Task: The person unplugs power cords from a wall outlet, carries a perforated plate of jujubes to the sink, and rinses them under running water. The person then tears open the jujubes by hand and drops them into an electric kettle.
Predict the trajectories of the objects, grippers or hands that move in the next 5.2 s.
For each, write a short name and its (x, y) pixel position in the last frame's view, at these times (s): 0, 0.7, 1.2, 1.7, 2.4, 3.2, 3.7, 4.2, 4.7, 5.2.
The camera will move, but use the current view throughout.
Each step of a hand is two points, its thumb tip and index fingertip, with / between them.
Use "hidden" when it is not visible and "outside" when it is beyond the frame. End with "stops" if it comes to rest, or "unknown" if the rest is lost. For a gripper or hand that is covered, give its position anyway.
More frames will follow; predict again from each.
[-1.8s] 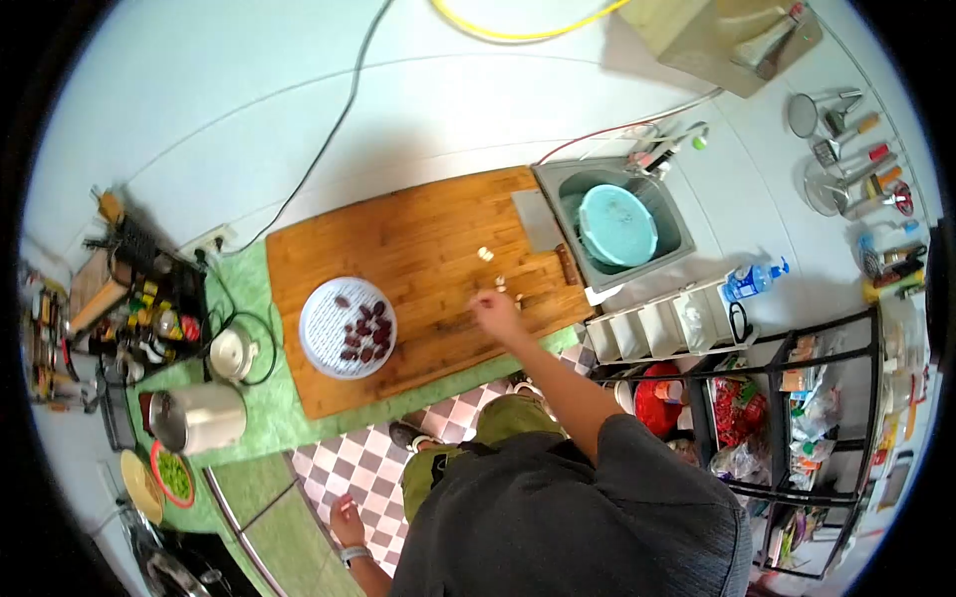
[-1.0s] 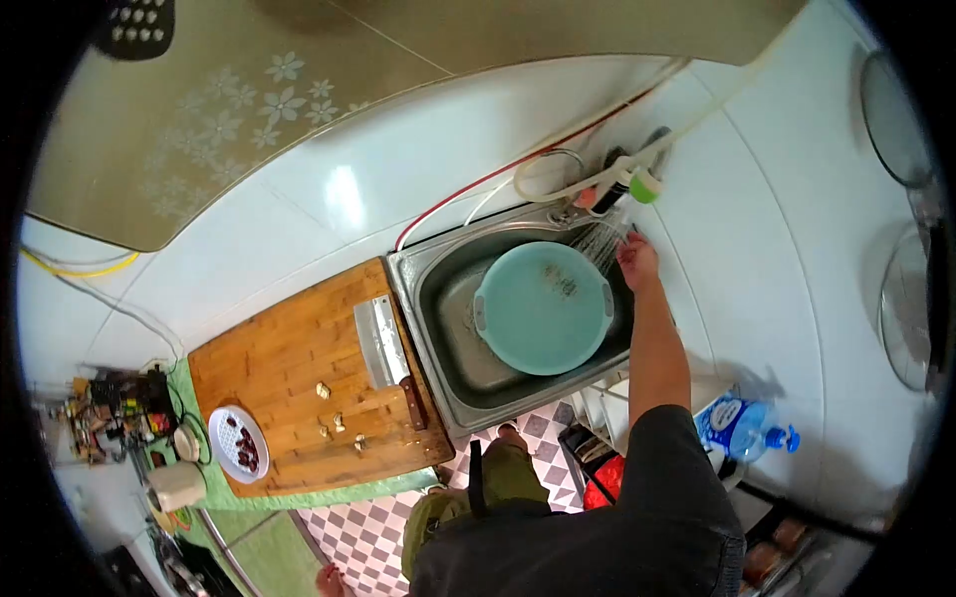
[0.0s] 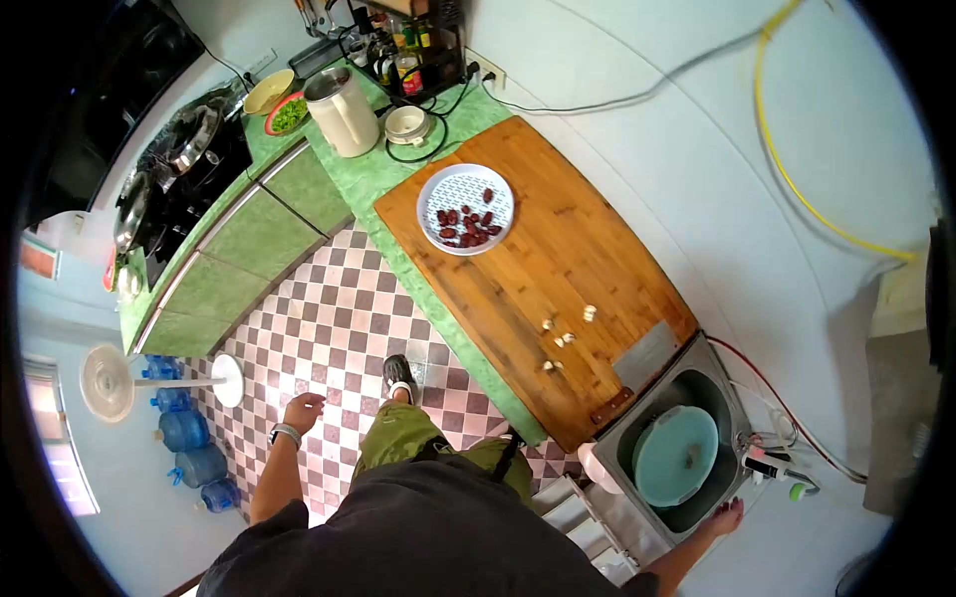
dark red jujube: hidden hidden (409, 179) (321, 82) (296, 96) (268, 224) (240, 189) (218, 192) (203, 246) (201, 211)
left hand: (320, 405)/(323, 400) (276, 275)/(283, 266) (330, 178)/(340, 166) (309, 87)/(314, 79) (286, 98)/(288, 89) (258, 211)/(266, 207) (242, 181)/(251, 179) (217, 188)/(225, 188) (200, 232)/(207, 234) (200, 204)/(206, 201)
right hand: (738, 501)/(736, 497) (435, 219)/(448, 209) (408, 184)/(419, 178) (318, 93)/(325, 84) (291, 107)/(303, 97) (273, 238)/(277, 228) (231, 200)/(236, 193) (209, 198)/(209, 198) (202, 256)/(205, 252) (199, 219)/(203, 216)

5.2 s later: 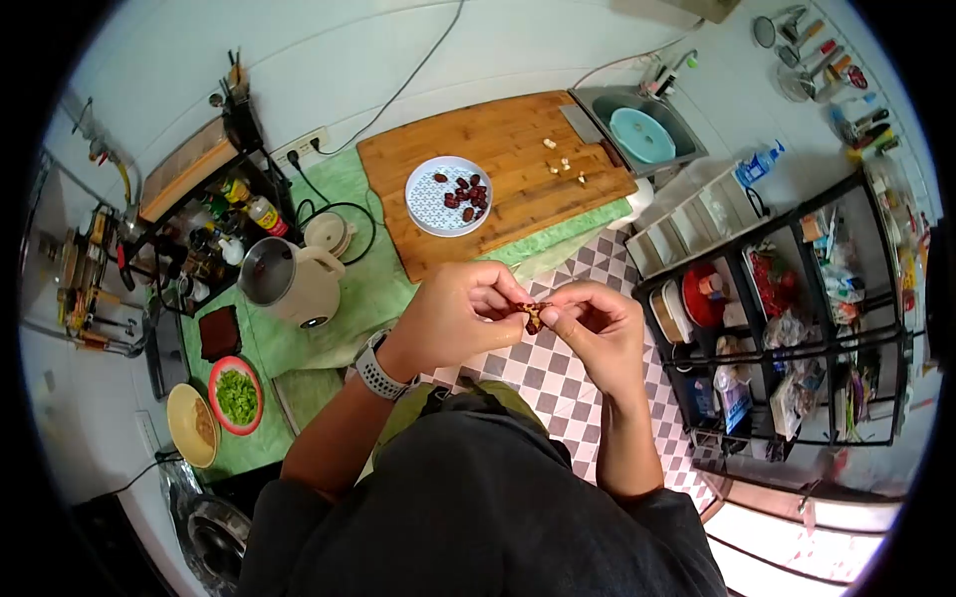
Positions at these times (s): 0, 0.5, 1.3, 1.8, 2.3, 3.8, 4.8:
dark red jujube: (533, 315) (443, 296) (337, 261) (325, 258) (284, 259) (391, 279) (436, 292)
left hand: (519, 322)/(520, 306) (424, 304)/(427, 289) (329, 283)/(323, 260) (315, 276)/(312, 261) (271, 271)/(271, 262) (388, 301)/(384, 275) (438, 303)/(434, 280)
right hand: (545, 318)/(547, 301) (461, 290)/(460, 276) (345, 268)/(348, 251) (331, 259)/(334, 244) (297, 266)/(295, 247) (409, 271)/(409, 246) (460, 299)/(461, 284)

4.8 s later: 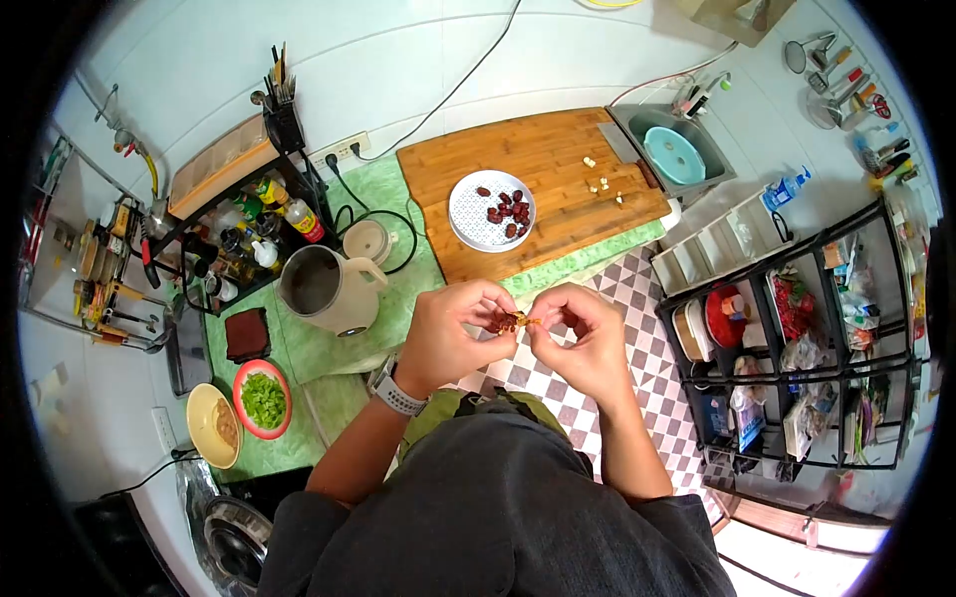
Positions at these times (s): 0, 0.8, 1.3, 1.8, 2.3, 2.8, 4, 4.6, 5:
dark red jujube: (511, 321) (471, 315) (411, 327) (348, 339) (287, 350) (305, 279) stops
left hand: (512, 332)/(510, 309) (470, 331)/(457, 311) (387, 593)/(410, 582) (284, 572)/(337, 577) (261, 369)/(257, 354) (289, 293)/(284, 269) (406, 288)/(402, 272) (432, 241)/(428, 229) (465, 203)/(462, 191)
right hand: (533, 329)/(537, 315) (500, 331)/(498, 278) (570, 308)/(565, 273) (551, 311)/(544, 278) (450, 294)/(445, 268) (453, 300)/(450, 273) (488, 194)/(485, 181) (477, 208)/(480, 195) (485, 199)/(481, 180)

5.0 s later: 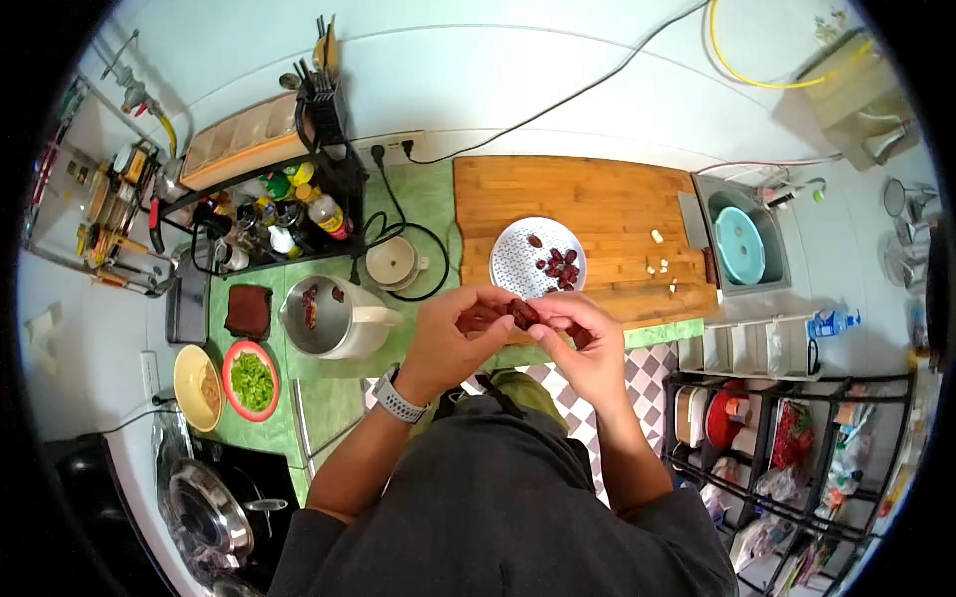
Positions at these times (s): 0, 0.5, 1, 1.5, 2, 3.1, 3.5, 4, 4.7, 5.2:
dark red jujube: (523, 313) (529, 338) (506, 343) (468, 349) (508, 425) (685, 533) (688, 517) (682, 516) (672, 510) (592, 501)
left hand: (508, 324)/(510, 302) (518, 343)/(519, 329) (486, 342)/(492, 331) (461, 374)/(463, 342) (487, 437)/(491, 419) (680, 531)/(686, 526) (676, 519)/(682, 509) (671, 520)/(683, 509) (654, 513)/(669, 503) (578, 509)/(586, 499)
right hand: (534, 330)/(537, 305) (542, 348)/(550, 335) (521, 344)/(520, 332) (486, 367)/(492, 346) (518, 431)/(525, 421) (679, 540)/(690, 529) (683, 531)/(701, 520) (686, 523)/(692, 520) (685, 513)/(696, 496) (611, 496)/(620, 478)

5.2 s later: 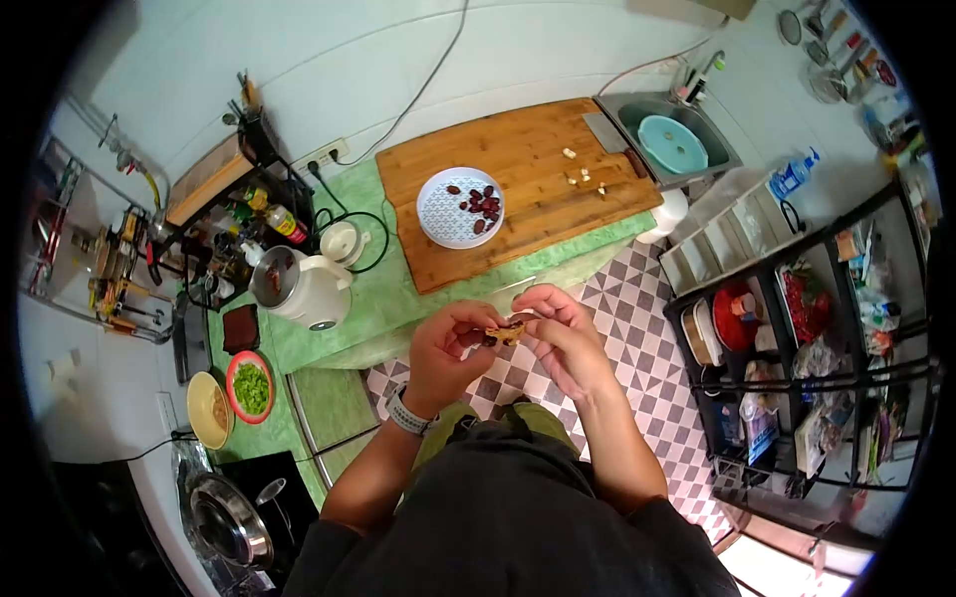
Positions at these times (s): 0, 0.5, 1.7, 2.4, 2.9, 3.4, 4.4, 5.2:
dark red jujube: (503, 333) (345, 307) hidden hidden hidden hidden hidden hidden
dark red jujube: hidden hidden hidden hidden hidden hidden (566, 378) (300, 297)
left hand: (493, 347)/(488, 324) (337, 319)/(330, 297) (374, 262)/(386, 249) (479, 225)/(482, 214) unknown
right hand: (529, 328)/(526, 301) (364, 302)/(359, 292) (566, 384)/(556, 379) (600, 521)/(597, 512) unknown

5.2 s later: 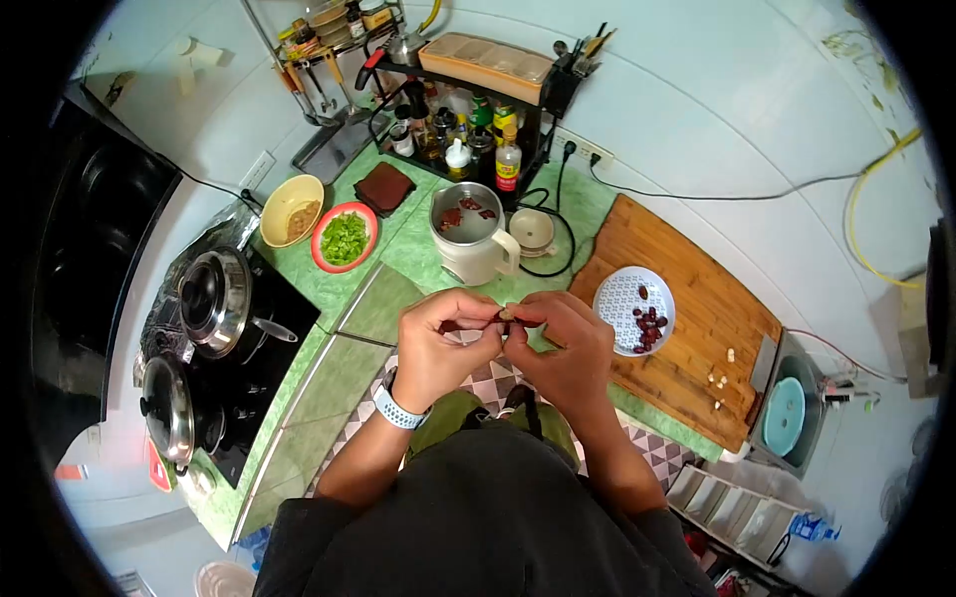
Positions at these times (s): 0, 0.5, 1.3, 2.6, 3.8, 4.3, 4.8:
dark red jujube: (502, 321) (463, 213) (453, 175) (440, 186) (440, 175) (433, 182) (432, 182)
left hand: (496, 327)/(491, 313) (450, 210)/(454, 203) (440, 178)/(447, 173) (428, 192)/(434, 187) (433, 181)/(440, 168) (424, 190)/(433, 177) (421, 186)/(433, 174)
right hand: (520, 326)/(520, 309) (477, 210)/(475, 201) (461, 178)/(463, 169) (458, 192)/(463, 176) (450, 187)/(456, 167) (430, 192)/(455, 173) (432, 191)/(459, 170)

